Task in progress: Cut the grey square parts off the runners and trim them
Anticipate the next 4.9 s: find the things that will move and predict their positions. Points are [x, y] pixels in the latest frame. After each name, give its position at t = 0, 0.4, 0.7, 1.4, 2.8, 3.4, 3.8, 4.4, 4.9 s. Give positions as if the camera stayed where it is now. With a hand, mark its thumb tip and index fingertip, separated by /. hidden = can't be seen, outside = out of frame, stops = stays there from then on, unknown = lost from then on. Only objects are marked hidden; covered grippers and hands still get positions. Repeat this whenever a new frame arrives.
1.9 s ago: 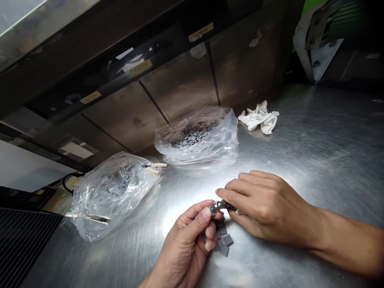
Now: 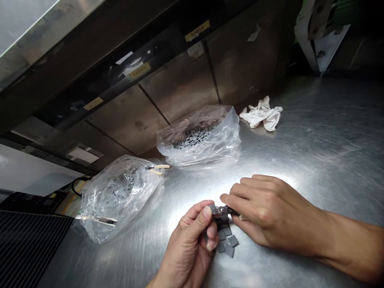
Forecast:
small flush cutters with cream handles: [231, 211] [231, 212] [231, 212] [235, 202] [235, 208] [235, 208] [235, 209] [236, 208] [238, 195]
right hand: [233, 210]/[231, 210] [235, 210]/[235, 214] [233, 210]/[235, 214] [236, 200]/[236, 204] [237, 208]/[241, 212] [238, 207]/[241, 212] [238, 208]/[241, 213] [239, 207]/[244, 216] [240, 196]/[243, 203]

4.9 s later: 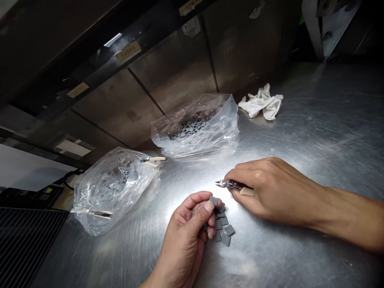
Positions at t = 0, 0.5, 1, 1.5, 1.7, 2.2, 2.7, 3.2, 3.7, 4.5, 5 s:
small flush cutters with cream handles: [235, 186] [231, 199] [230, 200] [230, 201] [230, 201] [231, 201] [239, 171] [236, 180] [234, 207] [229, 191] [238, 183]
handful of grey square parts: [214, 202] [214, 200] [214, 201] [213, 201] [213, 201] [213, 202] [213, 203] [210, 203] [188, 203] [212, 207] [209, 204]
left hand: [214, 201]/[211, 197] [215, 203]/[214, 199] [216, 203]/[213, 198] [215, 202]/[212, 198] [216, 202]/[213, 199] [215, 201]/[214, 199] [214, 202]/[211, 195] [211, 199]/[212, 194] [191, 190]/[193, 189] [208, 200]/[217, 192] [210, 205]/[212, 197]
right hand: [237, 187]/[239, 194] [232, 198]/[233, 201] [232, 199]/[234, 203] [233, 200]/[237, 206] [233, 200]/[237, 206] [233, 201]/[239, 209] [236, 174]/[234, 173] [235, 181]/[231, 181] [235, 207]/[218, 210] [210, 208]/[220, 214] [221, 195]/[221, 199]

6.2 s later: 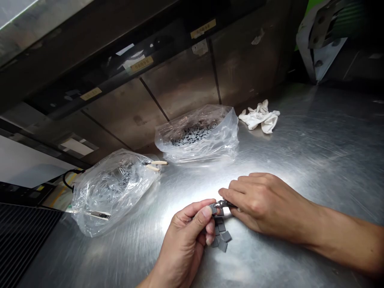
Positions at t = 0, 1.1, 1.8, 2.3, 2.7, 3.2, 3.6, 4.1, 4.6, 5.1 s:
small flush cutters with cream handles: [228, 204] [228, 207] [227, 208] [227, 206] [227, 207] [226, 207] [226, 207] [226, 210] stops
right hand: [231, 201]/[234, 207] [230, 204]/[230, 208] [231, 204]/[233, 210] [230, 205]/[232, 207] [230, 205]/[232, 209] [229, 205]/[232, 209] [231, 205]/[232, 210] [228, 211]/[230, 211] stops

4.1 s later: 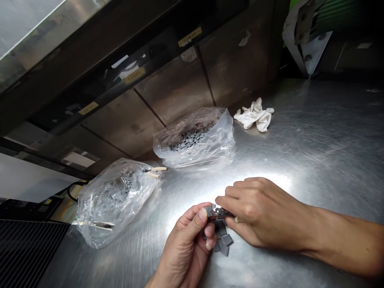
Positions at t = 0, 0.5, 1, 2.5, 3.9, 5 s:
small flush cutters with cream handles: [226, 214] [225, 214] [225, 215] [225, 208] [236, 184] [223, 208]
handful of grey square parts: [209, 211] [210, 211] [210, 211] [211, 212] hidden [195, 216]
right hand: [228, 214]/[229, 214] [227, 216]/[229, 216] [229, 214]/[231, 217] [232, 206]/[235, 211] [224, 189]/[232, 190] [230, 207]/[214, 199]

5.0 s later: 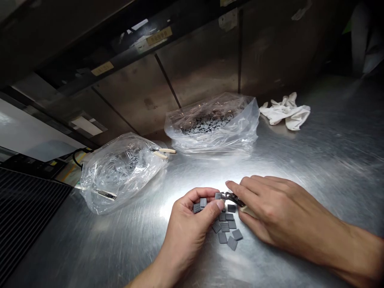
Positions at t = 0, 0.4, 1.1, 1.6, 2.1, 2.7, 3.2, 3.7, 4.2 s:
small flush cutters with cream handles: [237, 201] [236, 202] [237, 204] [237, 203] [242, 195] [246, 188] stops
handful of grey square parts: [205, 203] [206, 204] [206, 204] [206, 204] [207, 204] [206, 203] [207, 195] [199, 201] [200, 202]
left hand: [225, 200]/[219, 196] [227, 202]/[221, 198] [228, 201]/[222, 198] [227, 202]/[222, 199] [227, 201]/[222, 197] [228, 203]/[220, 191] [215, 192]/[212, 184] [195, 182]/[208, 182] [191, 180]/[211, 183]
right hand: [245, 202]/[227, 190] [243, 204]/[228, 192] [246, 207]/[231, 201] [246, 207]/[233, 205] [246, 199]/[235, 199] [249, 191]/[238, 187] [248, 189]/[240, 186] [247, 190]/[239, 185] [245, 192]/[236, 182]

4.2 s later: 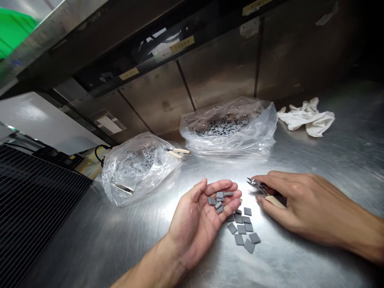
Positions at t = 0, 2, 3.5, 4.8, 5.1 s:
small flush cutters with cream handles: [266, 192] [265, 193] [268, 171] [273, 164] [275, 163]
left hand: [209, 179]/[230, 183] [209, 183]/[228, 180] [275, 156]/[264, 175] outside outside
right hand: [262, 195]/[252, 185] [260, 196]/[252, 187] [274, 181]/[259, 141] [274, 175]/[265, 162] [271, 171]/[269, 169]

